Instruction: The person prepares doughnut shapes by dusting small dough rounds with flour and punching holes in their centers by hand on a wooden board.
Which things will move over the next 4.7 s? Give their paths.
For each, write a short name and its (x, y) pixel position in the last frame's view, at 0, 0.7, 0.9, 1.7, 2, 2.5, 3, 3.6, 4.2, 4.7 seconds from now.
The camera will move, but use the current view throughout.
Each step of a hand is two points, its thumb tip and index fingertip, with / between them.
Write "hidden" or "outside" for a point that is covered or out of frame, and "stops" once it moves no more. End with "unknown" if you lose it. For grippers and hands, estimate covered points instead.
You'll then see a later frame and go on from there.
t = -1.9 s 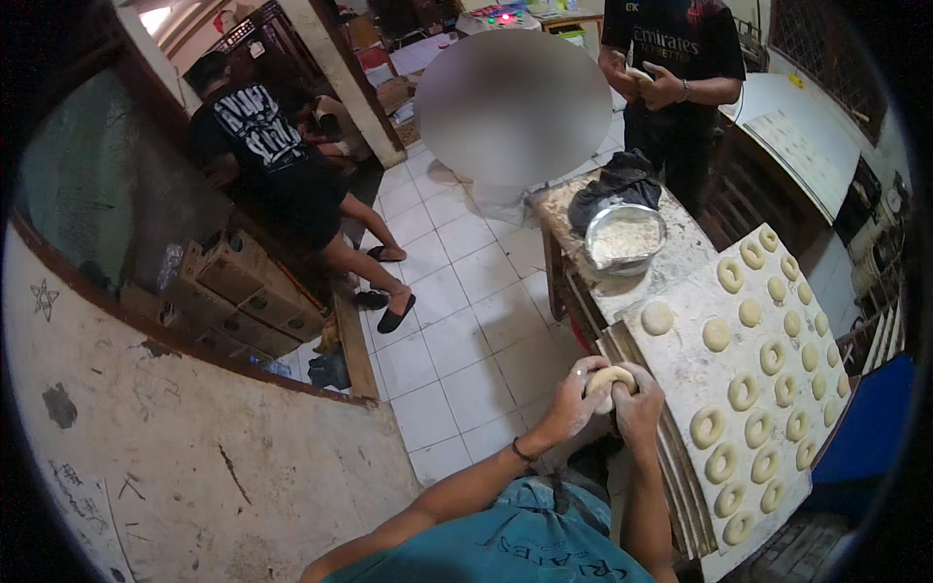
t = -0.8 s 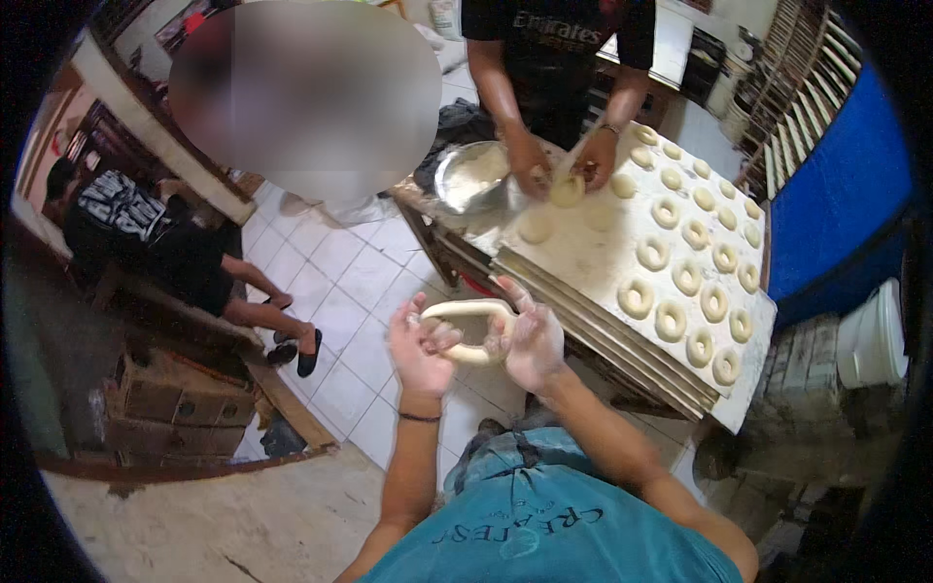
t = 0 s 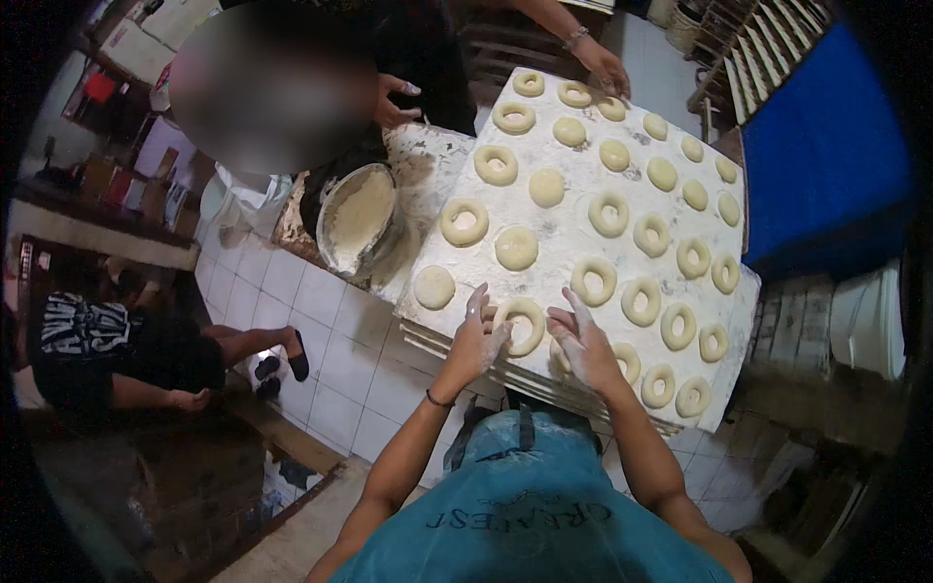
doughnut dough piece: (433, 286) (433, 286) (444, 288) (391, 446) (377, 481) (354, 500) (365, 514) (421, 435) (446, 298) (439, 300)
doughnut dough piece: (516, 246) (516, 246) (516, 246) (516, 246) (516, 246) (516, 246) (516, 246) (516, 246) (515, 247) (505, 263)
left hand: (510, 324)/(486, 288) (431, 352)/(417, 335) (430, 346)/(417, 327) (393, 444)/(384, 424) (382, 478)/(363, 458) (329, 509)/(333, 474) (308, 493)/(341, 472) (387, 403)/(423, 398) (437, 302)/(413, 268) (484, 291)/(468, 259)
right hand: (556, 328)/(563, 295) (472, 298)/(458, 278) (459, 287)/(452, 268) (396, 443)/(401, 418) (387, 466)/(377, 450) (356, 473)/(339, 450) (359, 491)/(349, 486) (445, 379)/(432, 382) (521, 248)/(521, 218) (512, 274)/(512, 248)

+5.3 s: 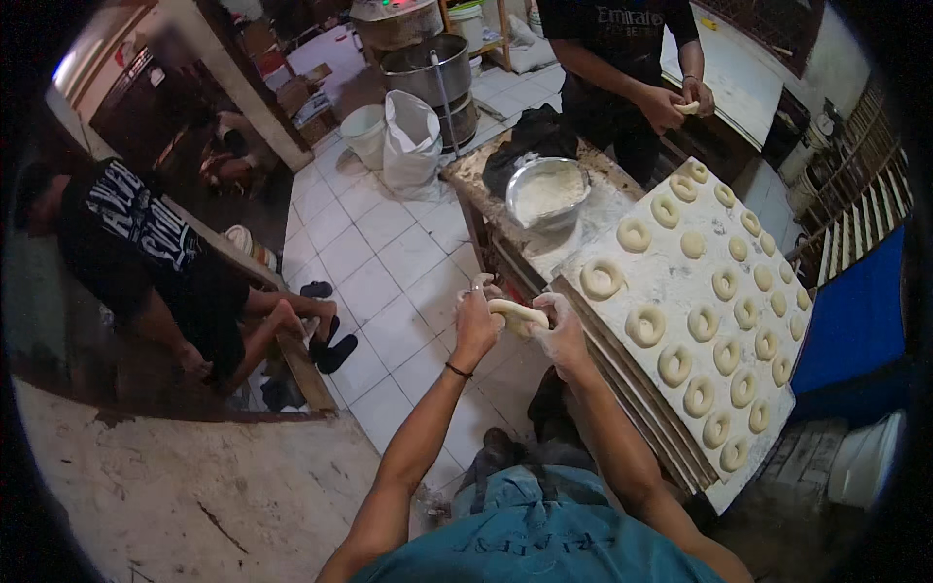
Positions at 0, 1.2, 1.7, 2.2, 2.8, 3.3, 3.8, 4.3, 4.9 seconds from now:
doughnut dough piece: (518, 313) (603, 365) (654, 294) (671, 283) stops
doughnut dough piece: (692, 243) (692, 243) (692, 243) (671, 254) (512, 264) (431, 261) (479, 265) (648, 299) (698, 251)
doughnut dough piece: (738, 248) (738, 248) (738, 248) (738, 248) (738, 248) (738, 248) (738, 248) (738, 248) (771, 268)
left hand: (497, 316)/(492, 284) (595, 317)/(622, 332) (651, 286)/(639, 257) (655, 270)/(645, 248) (515, 272)/(508, 247) (405, 253)/(426, 242) (457, 219)/(483, 236) (658, 264)/(667, 285) (685, 268)/(688, 253)
right hand: (531, 322)/(536, 305) (641, 325)/(627, 316) (701, 270)/(704, 260) (670, 264)/(674, 255) (522, 264)/(523, 251) (458, 243)/(450, 224) (501, 223)/(490, 226) (679, 282)/(664, 273) (768, 276)/(777, 268)

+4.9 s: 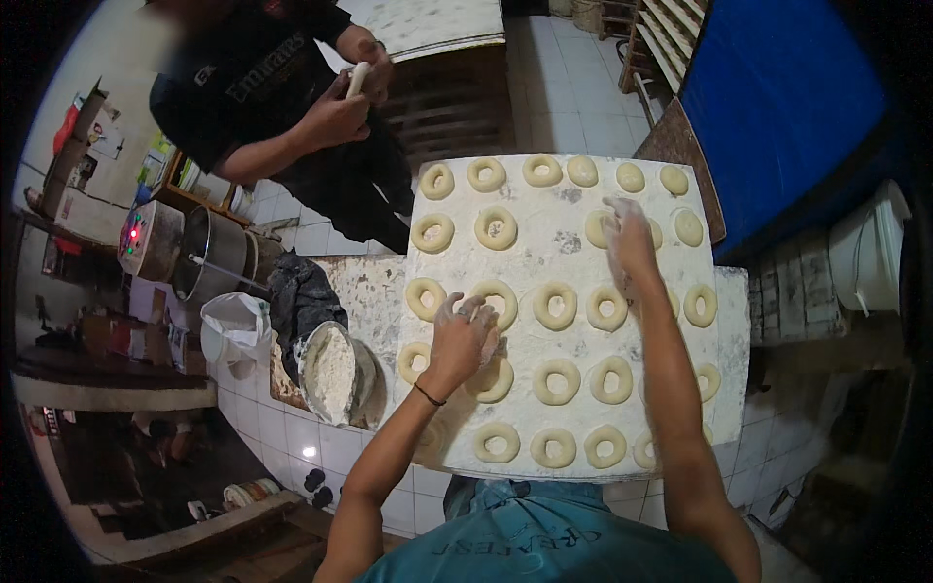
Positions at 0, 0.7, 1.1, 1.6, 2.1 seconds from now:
doughnut dough piece: (601, 227) (478, 389) (347, 480) (328, 548) (453, 494)
left hand: (496, 329)/(488, 306) (489, 368)/(475, 339) (354, 440)/(333, 424) (294, 492)/(319, 470) (397, 441)/(426, 435)
right hand: (607, 220)/(612, 196) (494, 367)/(495, 344) (383, 451)/(376, 429) (347, 497)/(338, 493) (549, 412)/(511, 386)

